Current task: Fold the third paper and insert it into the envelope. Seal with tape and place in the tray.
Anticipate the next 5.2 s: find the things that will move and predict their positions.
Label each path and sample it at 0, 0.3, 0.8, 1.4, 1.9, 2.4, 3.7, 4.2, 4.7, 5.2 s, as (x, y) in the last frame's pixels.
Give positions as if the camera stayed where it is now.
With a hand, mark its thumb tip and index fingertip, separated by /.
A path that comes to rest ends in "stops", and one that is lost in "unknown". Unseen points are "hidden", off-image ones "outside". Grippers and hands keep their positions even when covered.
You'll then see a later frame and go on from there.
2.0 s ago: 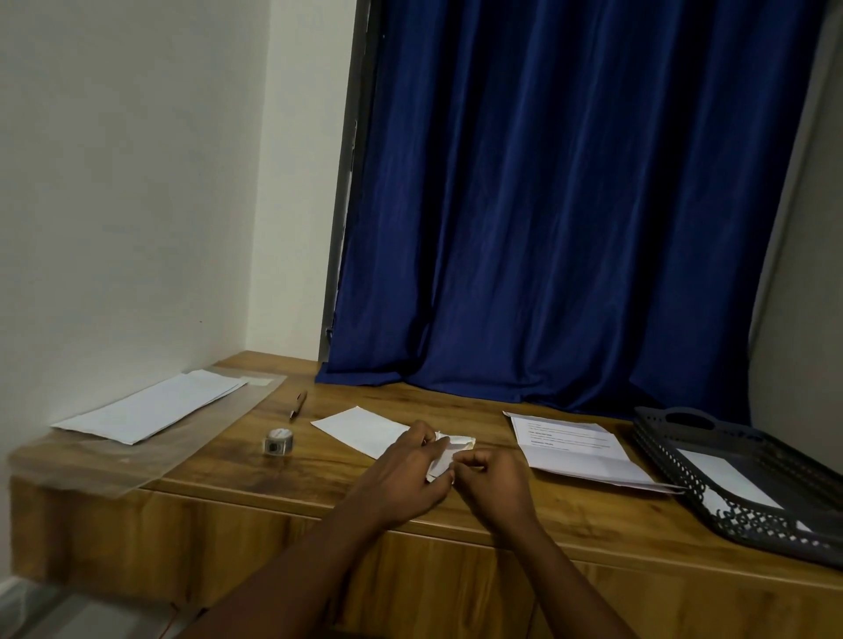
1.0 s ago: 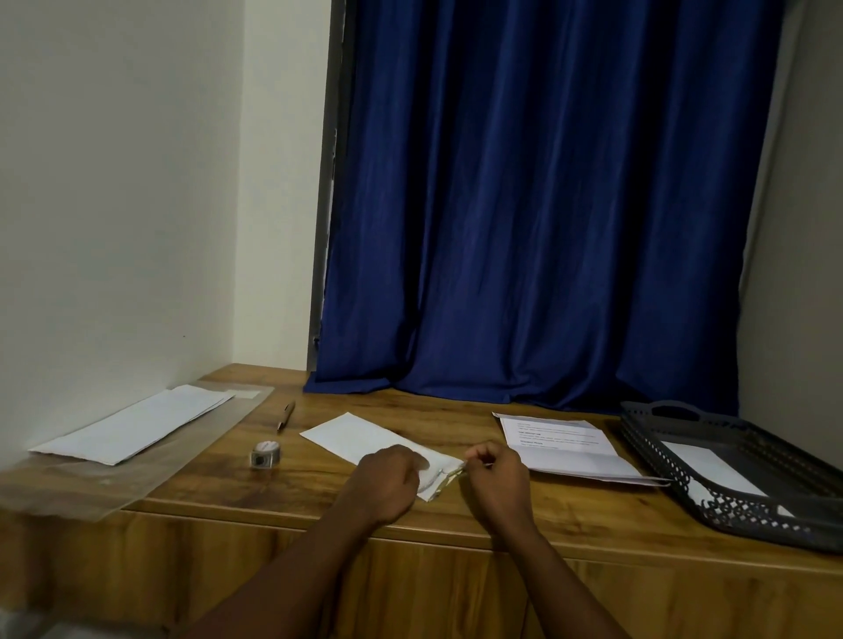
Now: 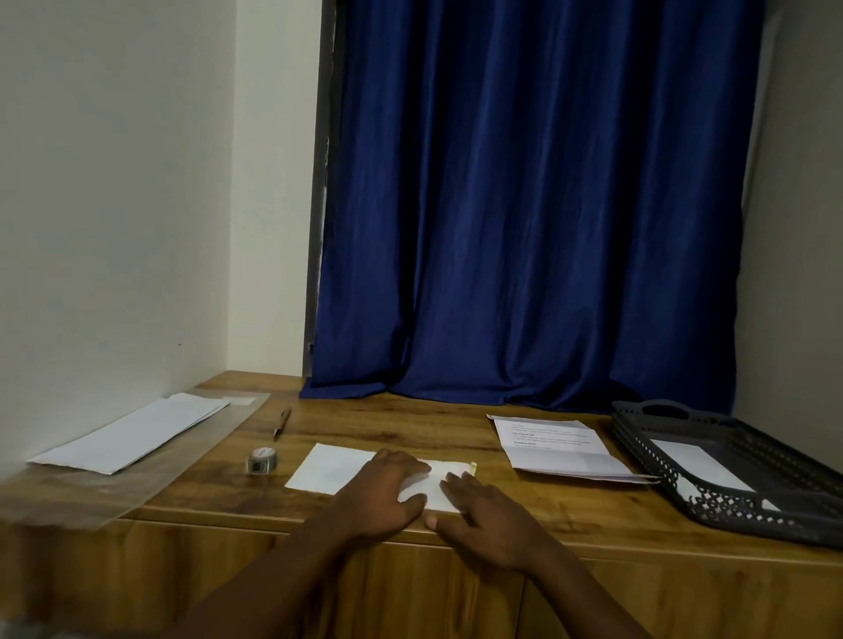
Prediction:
white envelope: (379, 477) (404, 503) (405, 508) (404, 460) (407, 483) (397, 484) (390, 486) stops
small roll of stamp tape: (262, 461) (262, 461) (262, 461) (262, 461) (262, 461) (262, 461) (386, 450) (392, 457) (400, 452) (396, 461)
left hand: (429, 496)/(431, 463) (368, 563)/(382, 487) (328, 527)/(344, 505) (334, 415)/(320, 393) (373, 467)/(366, 434) (377, 481)/(369, 454) (394, 470)/(389, 435) (392, 472)/(383, 432) (404, 478)/(401, 439) (396, 474)/(404, 443)
right hand: (429, 517)/(440, 475) (467, 557)/(458, 501) (490, 541)/(480, 510) (490, 448)/(490, 451) (470, 461)/(472, 470) (449, 483)/(464, 459) (424, 446)/(413, 430) (400, 466)/(392, 473) (410, 463)/(400, 468) (418, 460)/(408, 456)

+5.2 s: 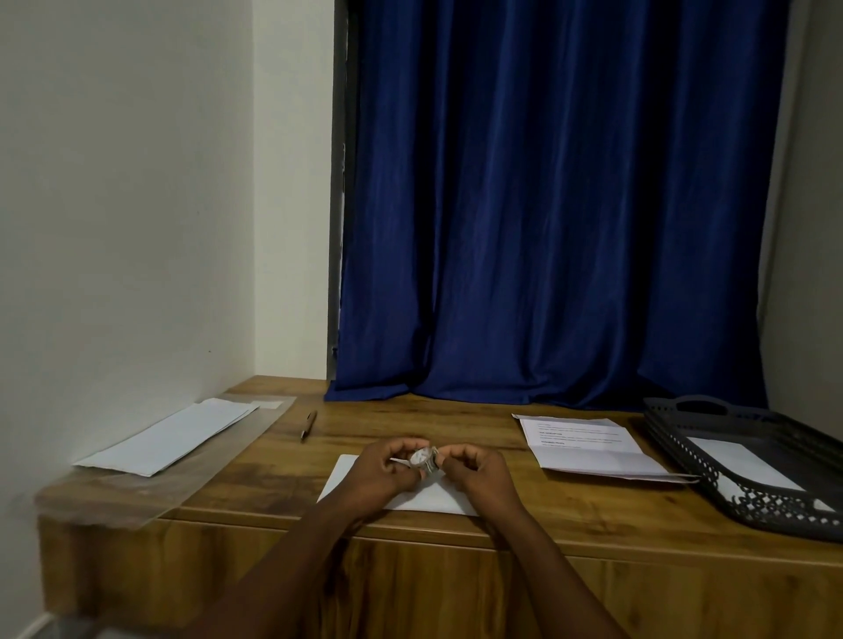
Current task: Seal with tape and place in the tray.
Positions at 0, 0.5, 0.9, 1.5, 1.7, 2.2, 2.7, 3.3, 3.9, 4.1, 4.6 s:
small roll of stamp tape: (423, 461) (416, 455) (381, 432) (299, 463) stops
small stamp sticker: hidden (455, 443) (452, 446) (462, 436) (499, 412) (475, 462) (477, 474) stops
left hand: (422, 475)/(430, 443) (423, 466)/(421, 446) (385, 442)/(382, 422) (380, 457)/(377, 424) (472, 492)/(464, 465) (474, 506)/(470, 482) (473, 507)/(478, 469) (472, 507)/(481, 472) (473, 507)/(477, 476) (475, 509)/(466, 469) (477, 508)/(463, 446)
right hand: (444, 460)/(434, 456) (459, 447)/(454, 446) (456, 447)/(450, 447) (463, 436)/(460, 438) (501, 415)/(495, 414) (480, 459)/(486, 462) (484, 470)/(487, 471) (477, 472)/(492, 461) (467, 474)/(486, 465) (500, 460)/(493, 463) (484, 459)/(499, 455)

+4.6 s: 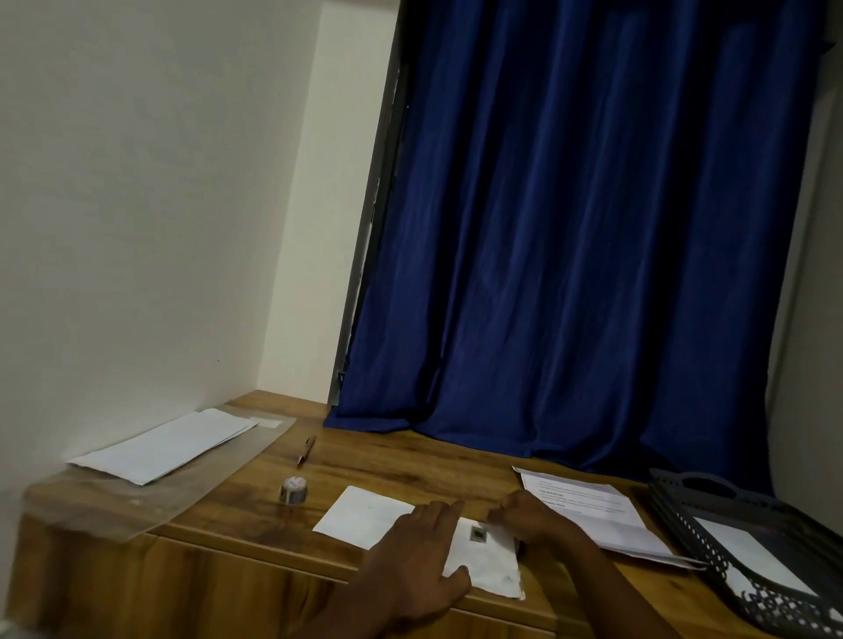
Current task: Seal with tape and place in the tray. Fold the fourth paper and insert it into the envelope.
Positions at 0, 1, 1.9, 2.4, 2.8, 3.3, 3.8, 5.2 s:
white envelope: (419, 539) (570, 476) (772, 538) (752, 536) (779, 567) (774, 578) stops
printed paper sheet: (593, 514) (593, 514) (593, 514) (593, 514) (593, 514) (593, 514) (586, 510) (420, 526)
left hand: (474, 568)/(465, 497) (477, 528)/(477, 486) (554, 571)/(539, 536) (554, 575)/(539, 537) (556, 575)/(538, 538) (555, 575)/(537, 538) (558, 576)/(536, 540) (373, 487)/(359, 480)
right hand: (483, 513)/(498, 510) (629, 488)/(625, 481) (818, 546)/(839, 550) (790, 565)/(807, 566) (810, 590)/(839, 584) (745, 511)/(748, 517) (603, 543)/(602, 538) (419, 470)/(426, 487)

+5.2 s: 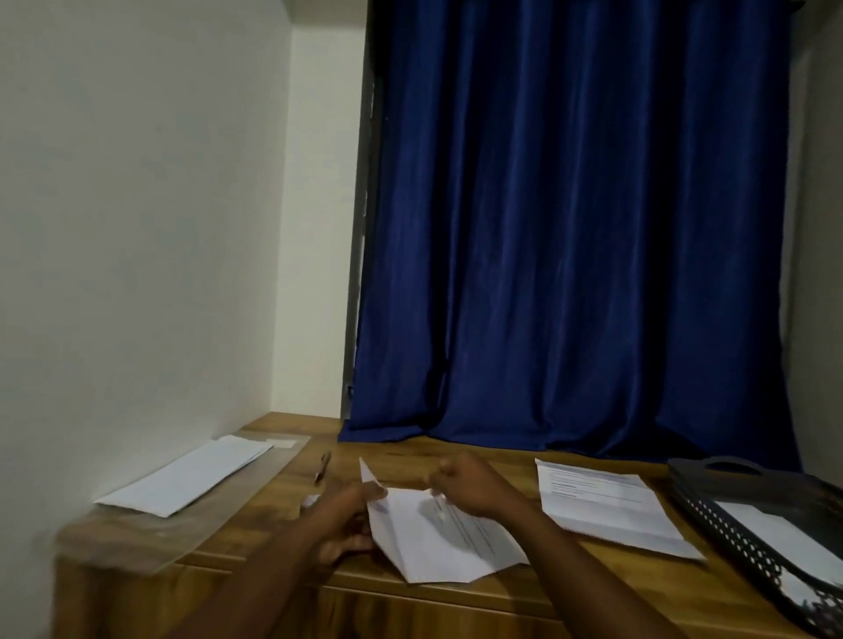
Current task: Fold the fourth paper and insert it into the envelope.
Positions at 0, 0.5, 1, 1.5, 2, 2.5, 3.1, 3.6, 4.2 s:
printed paper sheet: (437, 530) (450, 536) (446, 548) (446, 555) (447, 548) (444, 552) (443, 549) (438, 540) (425, 546)
left hand: (387, 497)/(374, 491) (421, 517)/(414, 472) (426, 531)/(416, 504) (425, 534)/(418, 506) (469, 549)/(457, 516) (419, 536)/(404, 504) (419, 535)/(404, 502) (423, 540)/(403, 504) (411, 523)/(402, 497)
right hand: (430, 475)/(440, 491) (430, 552)/(434, 534) (449, 536)/(441, 545) (429, 516)/(442, 501) (478, 520)/(493, 499) (481, 512)/(496, 499) (553, 582)/(550, 595) (491, 554)/(487, 565) (412, 604)/(429, 514)

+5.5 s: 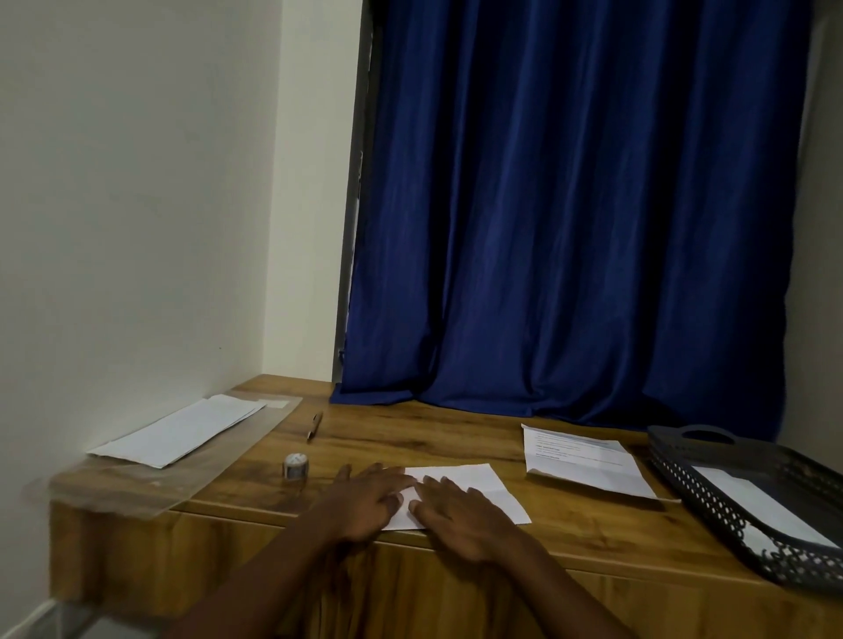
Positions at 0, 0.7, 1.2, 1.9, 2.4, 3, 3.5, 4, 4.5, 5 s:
printed paper sheet: (441, 495) (439, 496) (452, 487) (443, 497) (443, 495) (443, 501) (430, 514) (426, 476) (432, 480) (433, 481)
white envelope: (179, 430) (179, 430) (179, 430) (179, 430) (179, 430) (179, 430) (179, 430) (179, 430) (197, 418) (205, 413)
left hand: (400, 493)/(416, 474) (425, 550)/(427, 492) (402, 467)/(399, 456) (400, 481)/(400, 473) (421, 497)/(425, 472) (438, 543)/(427, 479) (412, 510)/(419, 502) (309, 444)/(311, 418) (205, 446)/(174, 430) (178, 426)/(169, 428)
right hand: (413, 503)/(415, 478) (462, 554)/(464, 492) (498, 485)/(501, 477) (487, 495)/(489, 485) (445, 490)/(441, 485) (453, 509)/(466, 480) (447, 516)/(453, 508) (413, 448)/(418, 454) (421, 447)/(428, 449) (423, 448)/(428, 449)

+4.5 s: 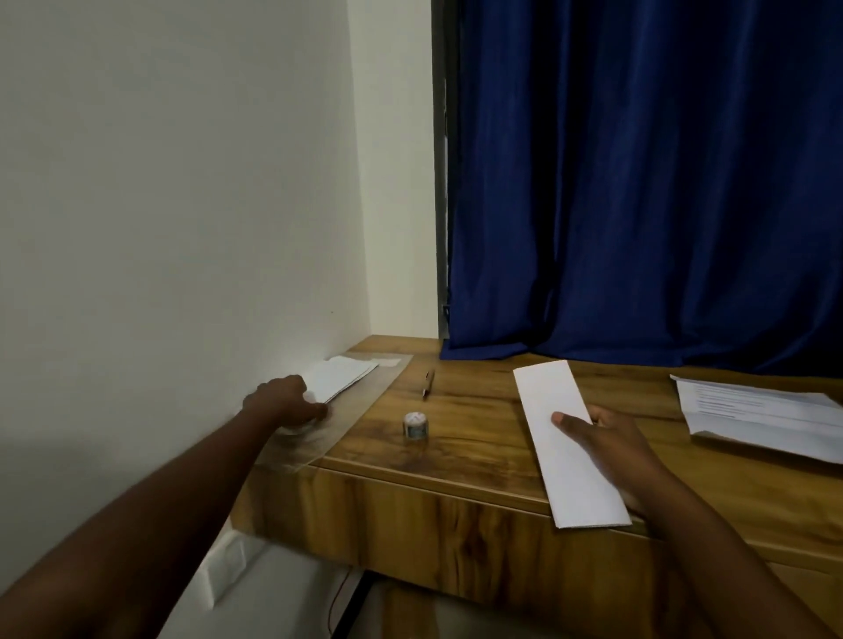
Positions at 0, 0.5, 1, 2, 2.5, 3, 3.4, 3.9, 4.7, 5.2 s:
printed paper sheet: (570, 443) (571, 444) (573, 444) (646, 477) (658, 499) (666, 509) (649, 489) (652, 492) (655, 490) (634, 480)
white envelope: (320, 379) (327, 375) (316, 382) (591, 353) (591, 432) (548, 432) (541, 434) (538, 435) (540, 436) (538, 428)
left hand: (330, 405)/(303, 391) (305, 387)/(298, 389) (294, 377)/(294, 382) (576, 390)/(575, 387) (586, 466)/(568, 418) (644, 503)/(622, 389) (634, 492)/(606, 390) (639, 500)/(615, 398) (640, 495)/(610, 398) (621, 495)/(617, 404)
right hand: (553, 405)/(561, 407) (556, 407)/(561, 408) (559, 405)/(573, 391) (624, 412)/(617, 434) (607, 434)/(617, 454) (608, 440)/(628, 466) (622, 442)/(615, 455) (612, 444)/(615, 459) (619, 453)/(616, 456) (610, 446)/(630, 459)

